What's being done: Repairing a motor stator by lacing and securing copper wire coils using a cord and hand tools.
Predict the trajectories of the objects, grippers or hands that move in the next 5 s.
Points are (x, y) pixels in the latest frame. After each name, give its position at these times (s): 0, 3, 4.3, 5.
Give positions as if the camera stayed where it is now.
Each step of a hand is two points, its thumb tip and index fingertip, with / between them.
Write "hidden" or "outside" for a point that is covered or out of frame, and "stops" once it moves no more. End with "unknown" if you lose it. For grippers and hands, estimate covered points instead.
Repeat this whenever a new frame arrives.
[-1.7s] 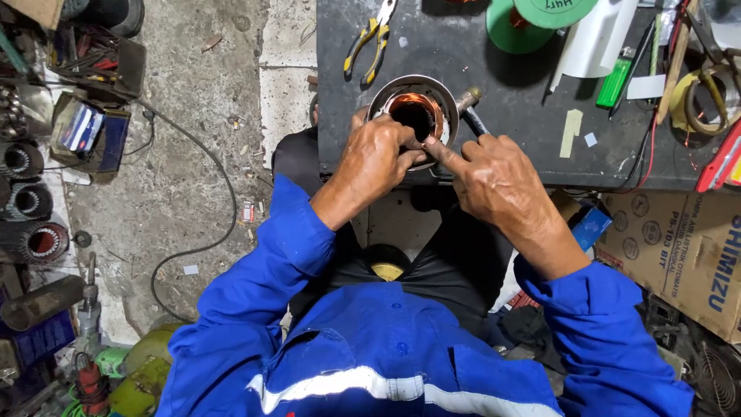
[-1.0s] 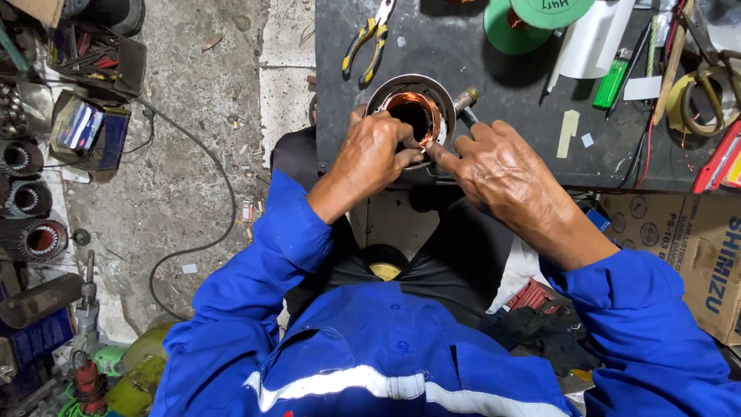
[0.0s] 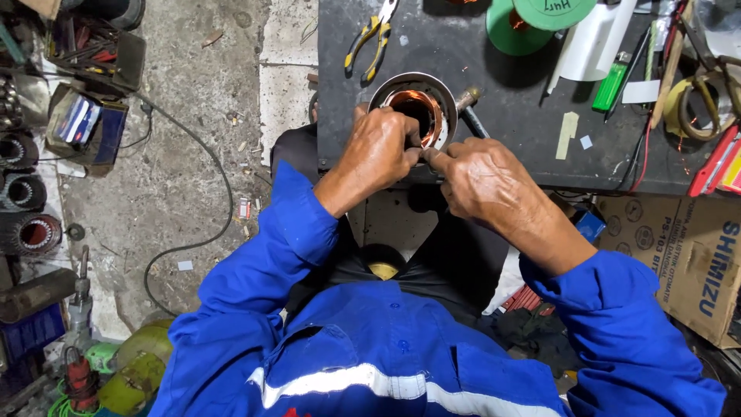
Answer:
left hand: (414, 154)/(415, 148) (405, 177)/(417, 156) (408, 178)/(415, 158) (413, 179)/(412, 163)

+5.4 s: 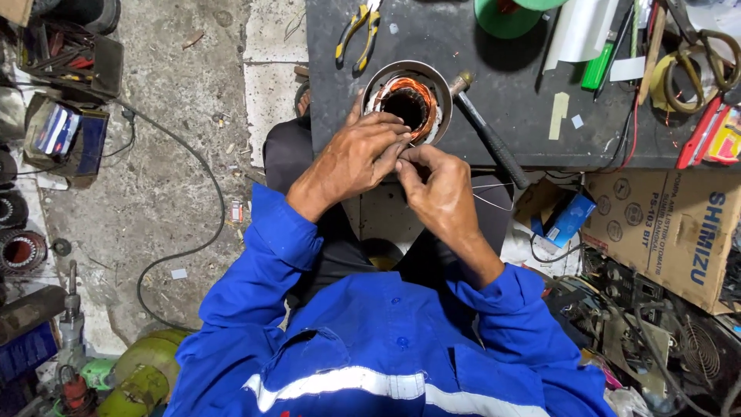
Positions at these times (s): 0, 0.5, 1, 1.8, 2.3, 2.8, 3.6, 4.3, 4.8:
motor stator with copper coils in metal housing: (406, 105) (405, 106) (405, 106) (405, 104) (405, 106) (406, 127) stops
white lacing cord: (486, 191) (419, 165) (453, 186) (450, 184) (452, 184) (421, 176) (462, 178) (423, 184) (422, 181)
left hand: (402, 148)/(404, 145) (401, 144)/(405, 146) (390, 167)/(407, 137) (402, 160)/(408, 138) (405, 156)/(408, 141) (403, 179)/(413, 166) (407, 180)/(416, 175) stops
right hand: (398, 163)/(396, 161) (420, 186)/(419, 184) (463, 145)/(463, 153) (436, 128)/(435, 132) (435, 126)/(434, 131) (438, 171)/(439, 172) (429, 205)/(424, 201) (442, 185)/(441, 184) (439, 183)/(431, 192)

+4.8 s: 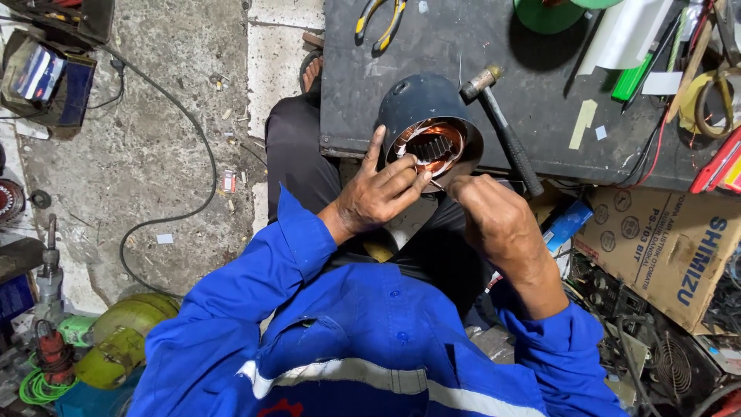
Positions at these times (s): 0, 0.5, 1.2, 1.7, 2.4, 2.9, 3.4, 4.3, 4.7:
motor stator with copper coils in metal housing: (428, 126) (427, 128) (431, 128) (431, 126) (420, 98) (425, 98) (423, 99) (439, 111) (434, 108)
white lacing cord: (438, 185) (438, 182) (475, 183) (442, 184) (476, 193) (478, 197) (479, 201) (461, 142) (516, 151)
left hand: (423, 181)/(432, 174) (423, 180)/(431, 174) (422, 179)/(433, 174) (420, 174)/(428, 167) (418, 150)/(407, 152) (413, 156)/(409, 147) (406, 155)/(418, 141) (407, 158)/(421, 152) (418, 148)/(417, 147)
right hand: (456, 190)/(445, 197) (451, 205)/(447, 198) (443, 193)/(439, 196) (453, 157)/(447, 147) (431, 127)/(409, 107) (428, 110)/(425, 108) (431, 90)/(438, 91) (554, 186)/(558, 162) (590, 185)/(579, 179)

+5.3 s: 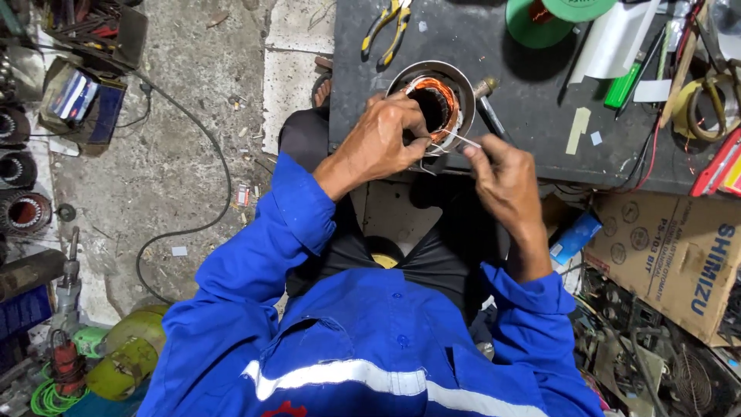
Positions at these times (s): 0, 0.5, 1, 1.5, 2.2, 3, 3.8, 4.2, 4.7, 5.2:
small hammer with black handle: (492, 119) (492, 119) (492, 119) (492, 119) (492, 119) (542, 102) (470, 144) (477, 143) (472, 145) (567, 87)
white lacing cord: (461, 138) (470, 107) (461, 150) (457, 172) (476, 143) (444, 105) (436, 105) (435, 103) (437, 102) (474, 128)
left hand: (423, 145)/(422, 141) (423, 143)/(423, 138) (421, 144)/(423, 140) (424, 145)/(426, 137) (459, 127)/(456, 127) (488, 42)/(473, 62) (484, 35)/(469, 53) (484, 33)/(475, 54) (483, 34)/(473, 54) (479, 168)/(503, 163)
right hand: (467, 148)/(469, 162) (503, 93)/(475, 107) (494, 170)/(491, 167) (478, 199)/(485, 211) (479, 173)/(490, 181) (553, 140)/(558, 137) (530, 192)/(484, 150) (511, 182)/(499, 151) (502, 193)/(484, 145) (588, 157)/(594, 109)

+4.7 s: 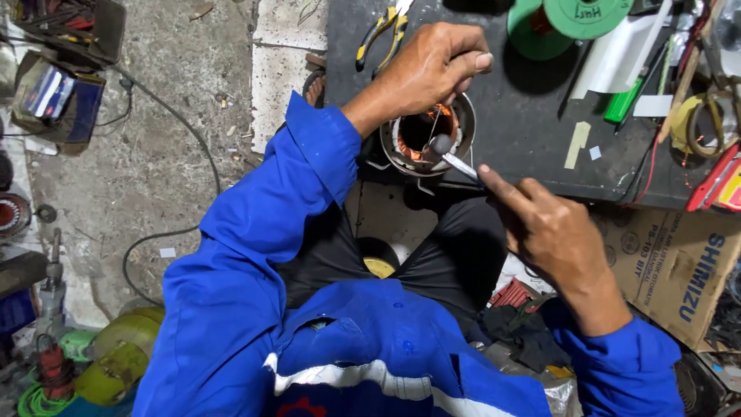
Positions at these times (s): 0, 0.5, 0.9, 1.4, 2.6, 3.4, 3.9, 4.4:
small hammer with black handle: (471, 173) (577, 127) (473, 156) (466, 145) (461, 163) (538, 142) stops
white lacing cord: (434, 125) (472, 150) (480, 179) (481, 179) (450, 172) hidden hidden (483, 178)
left hand: (484, 56)/(472, 76) (476, 191)/(502, 188) (470, 212)/(477, 221) (474, 204)/(469, 215) (472, 208)/(466, 217) (470, 200)/(464, 192) (478, 202)/(470, 200) (479, 219)/(467, 221)
right hand: (500, 214)/(482, 167) (591, 190)/(598, 141) (499, 195)/(482, 145) (527, 189)/(485, 138) (497, 194)/(481, 161) (435, 159)/(436, 152) (413, 164)/(413, 156) (460, 165)/(488, 168)

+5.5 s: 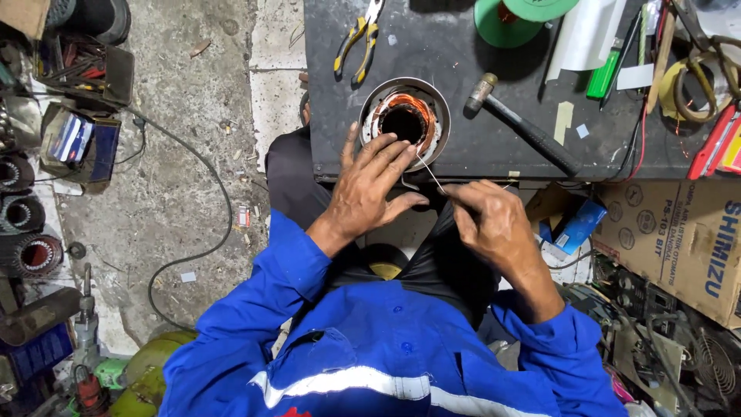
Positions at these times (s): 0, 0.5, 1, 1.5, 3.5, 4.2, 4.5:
white lacing cord: (430, 173) (472, 200) (472, 202) (505, 226) (563, 235) (576, 220) (585, 211)
left hand: (430, 199)/(416, 147) (423, 179)/(415, 155) (418, 185)/(414, 161) (415, 183)/(412, 161) (421, 191)/(417, 159) (414, 191)/(413, 167) (414, 191)/(412, 167)
right hand: (455, 200)/(442, 194) (530, 252)/(532, 241) (538, 244)/(551, 225) (424, 150)/(431, 112) (699, 322)/(711, 311) unknown

